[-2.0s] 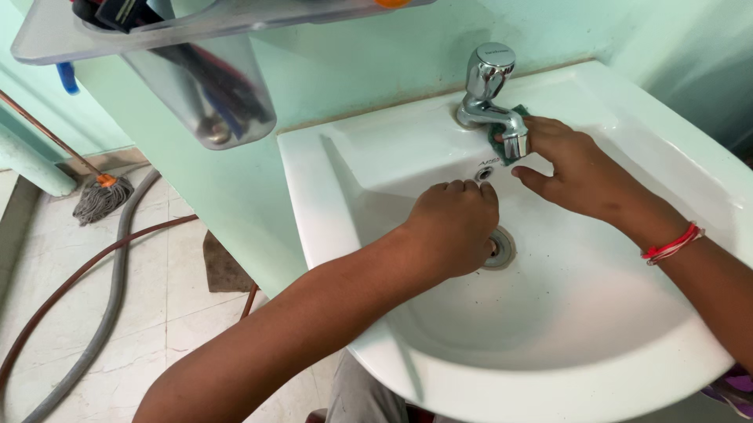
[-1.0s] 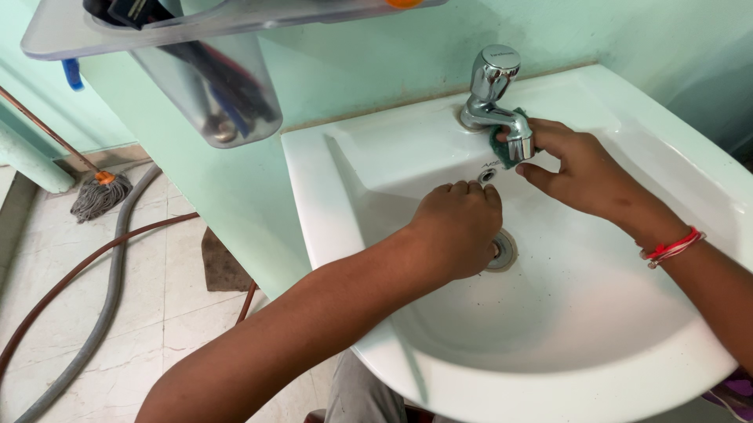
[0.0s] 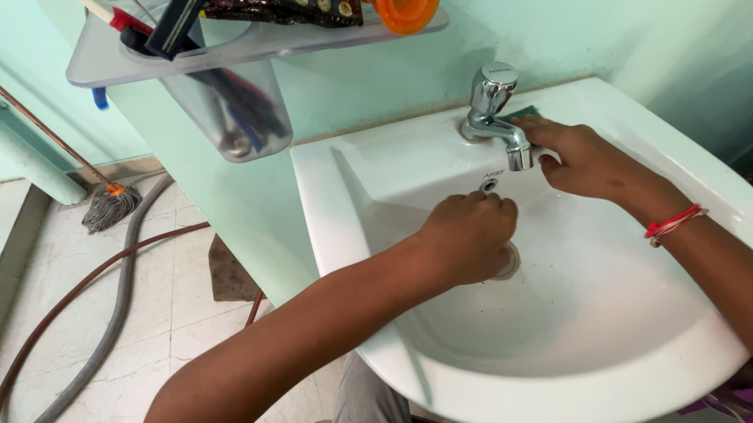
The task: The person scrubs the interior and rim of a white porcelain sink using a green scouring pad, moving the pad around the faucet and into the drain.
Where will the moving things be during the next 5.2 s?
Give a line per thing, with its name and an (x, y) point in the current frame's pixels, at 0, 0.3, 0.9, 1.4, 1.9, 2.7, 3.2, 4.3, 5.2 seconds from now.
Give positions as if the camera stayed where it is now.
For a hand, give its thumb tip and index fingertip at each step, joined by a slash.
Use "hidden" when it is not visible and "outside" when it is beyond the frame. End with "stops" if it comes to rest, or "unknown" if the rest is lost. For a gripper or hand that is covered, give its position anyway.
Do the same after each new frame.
green scouring pad: (522, 121) (513, 113) (536, 112) (521, 117) (516, 133) (517, 130) (517, 128) (520, 124) (529, 169)
left hand: (495, 250)/(492, 226) (491, 239)/(497, 225) (502, 240)/(504, 235) (514, 261)/(507, 250) (492, 263)/(487, 257) (488, 281)/(481, 266) (499, 250)/(494, 230) (491, 256)/(485, 242) (481, 258)/(479, 253)
right hand: (545, 162)/(512, 133) (546, 161)/(501, 111) (567, 151)/(523, 105) (560, 163)/(514, 125) (541, 167)/(518, 160) (538, 163)/(521, 161) (533, 167)/(516, 162) (560, 150)/(528, 135) (539, 168)/(529, 158)

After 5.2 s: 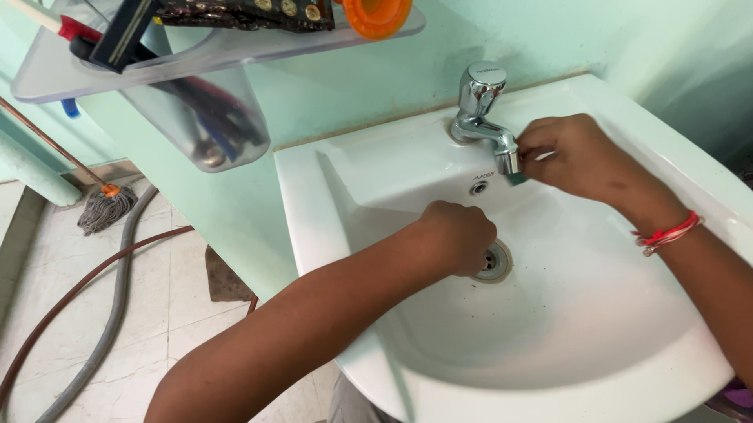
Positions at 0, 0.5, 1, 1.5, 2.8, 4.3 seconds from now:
green scouring pad: (515, 168) (486, 158) (479, 170) (454, 132) (401, 158) (471, 160)
left hand: (468, 261)/(467, 256) (471, 248)/(467, 233) (478, 179)/(463, 152) (454, 155)/(432, 147) (433, 177)/(435, 157) (459, 170)/(463, 156)
right hand: (525, 167)/(515, 157) (513, 185)/(505, 177) (520, 169)/(489, 156) (568, 139)/(530, 141) (562, 139)/(540, 138) (557, 139)/(541, 141)

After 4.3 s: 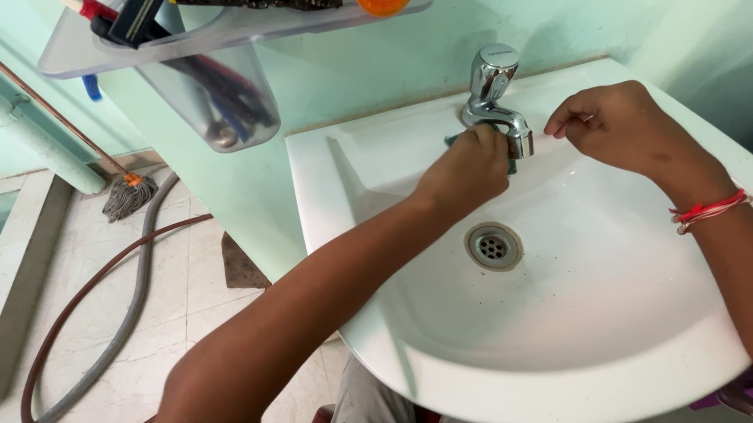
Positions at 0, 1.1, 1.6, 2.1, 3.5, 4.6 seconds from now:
green scouring pad: (482, 150) (492, 177) (497, 178) (466, 179) (457, 115) (487, 153)
left hand: (470, 160)/(474, 146) (439, 209)/(502, 172) (449, 217)/(508, 172) (441, 202)/(513, 177) (433, 134)/(437, 125) (499, 134)/(467, 144)
right hand: (571, 129)/(554, 131) (578, 122)/(562, 124) (584, 118)/(568, 120) (581, 122)/(566, 123) (578, 131)/(559, 124) (571, 127)/(559, 127)

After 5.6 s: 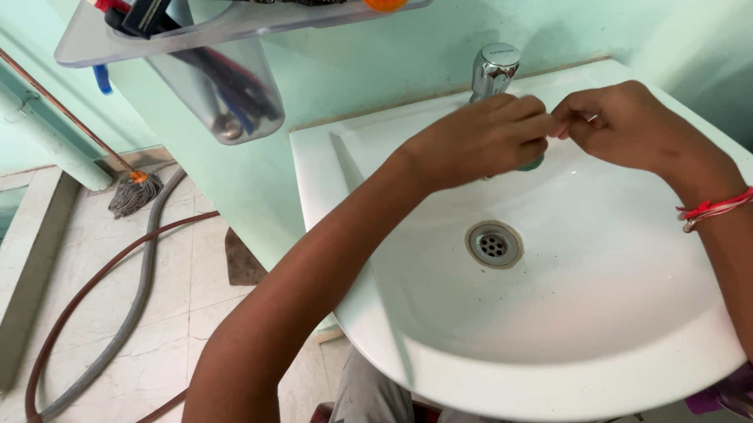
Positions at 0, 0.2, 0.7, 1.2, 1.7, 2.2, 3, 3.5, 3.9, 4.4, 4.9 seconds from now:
green scouring pad: (528, 157) (524, 124) (521, 76) (522, 94) (478, 124) (436, 154) (415, 115) (406, 148) (400, 172) (381, 166) (367, 202)
left hand: (510, 150)/(522, 149) (500, 116)/(505, 110) (468, 111)/(517, 51) (504, 113)/(517, 71) (458, 101)/(468, 102) (431, 152)/(416, 152) (406, 112)/(399, 120) (441, 103)/(447, 105) (440, 93)/(418, 116) (401, 60)/(401, 91) (399, 63)/(394, 96)
right hand: (573, 128)/(558, 129) (574, 127)/(557, 131) (571, 130)/(556, 132) (572, 129)/(555, 134) (572, 122)/(551, 123) (436, 185)/(419, 137) (418, 195)/(404, 152) (426, 202)/(407, 171) (442, 186)/(414, 166) (410, 175)/(384, 172) (391, 212)/(366, 204)

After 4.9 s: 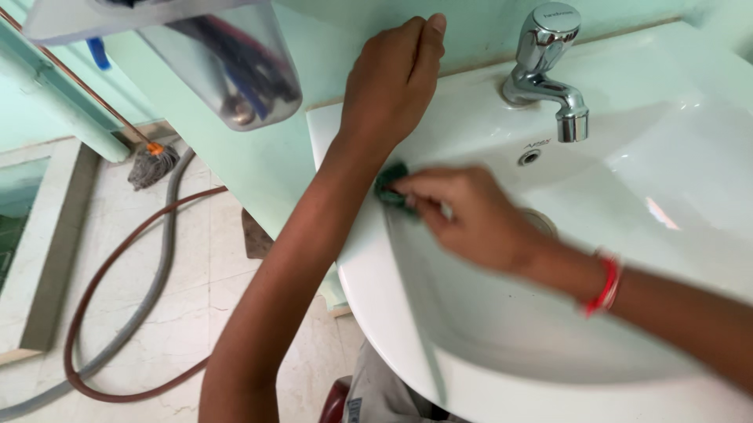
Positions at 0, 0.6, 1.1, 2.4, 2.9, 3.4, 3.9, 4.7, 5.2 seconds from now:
green scouring pad: (395, 189) (381, 241) (376, 223) (333, 188) (368, 268) (380, 281) (449, 366) (673, 359) (708, 342)
left hand: (437, 19)/(428, 62) (435, 32)/(417, 72) (408, 45)/(398, 79) (323, 50)/(389, 81) (367, 69)/(392, 100) (370, 73)/(390, 103) (385, 91)/(388, 106) (527, 220)/(521, 200) (516, 227)/(512, 214)
right hand: (423, 200)/(395, 191) (435, 288)/(366, 256) (443, 266)/(349, 246) (374, 220)/(303, 218) (464, 295)/(359, 314) (454, 307)/(378, 342) outside outside/(615, 381) (699, 405)/(667, 359)

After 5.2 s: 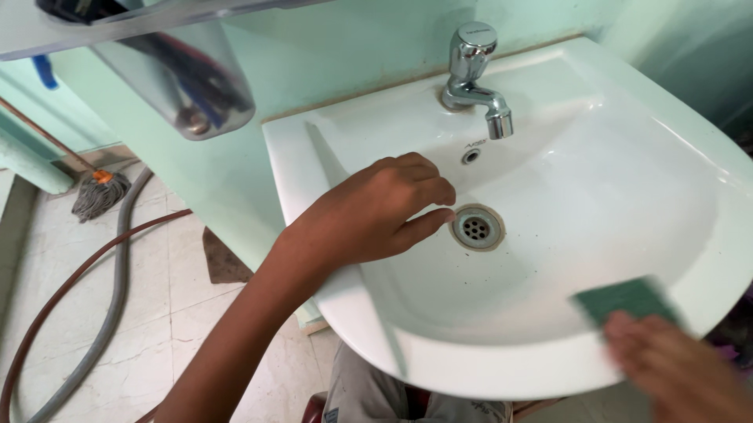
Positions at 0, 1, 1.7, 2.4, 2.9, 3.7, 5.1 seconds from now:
green scouring pad: (629, 313) (665, 280) (730, 216) (674, 117) (588, 55) (598, 69) (691, 240)
left hand: (446, 218)/(443, 208) (584, 387)/(658, 315) (563, 349)/(622, 322) (567, 360)/(623, 338) (568, 351)/(616, 333) (558, 358)/(624, 338) (589, 395)/(622, 323)
right hand: (629, 370)/(599, 332) (699, 339)/(663, 319) (752, 275)/(730, 254) (678, 132)/(658, 110) (618, 69)/(579, 58) (620, 90)/(585, 82) outside/(706, 252)

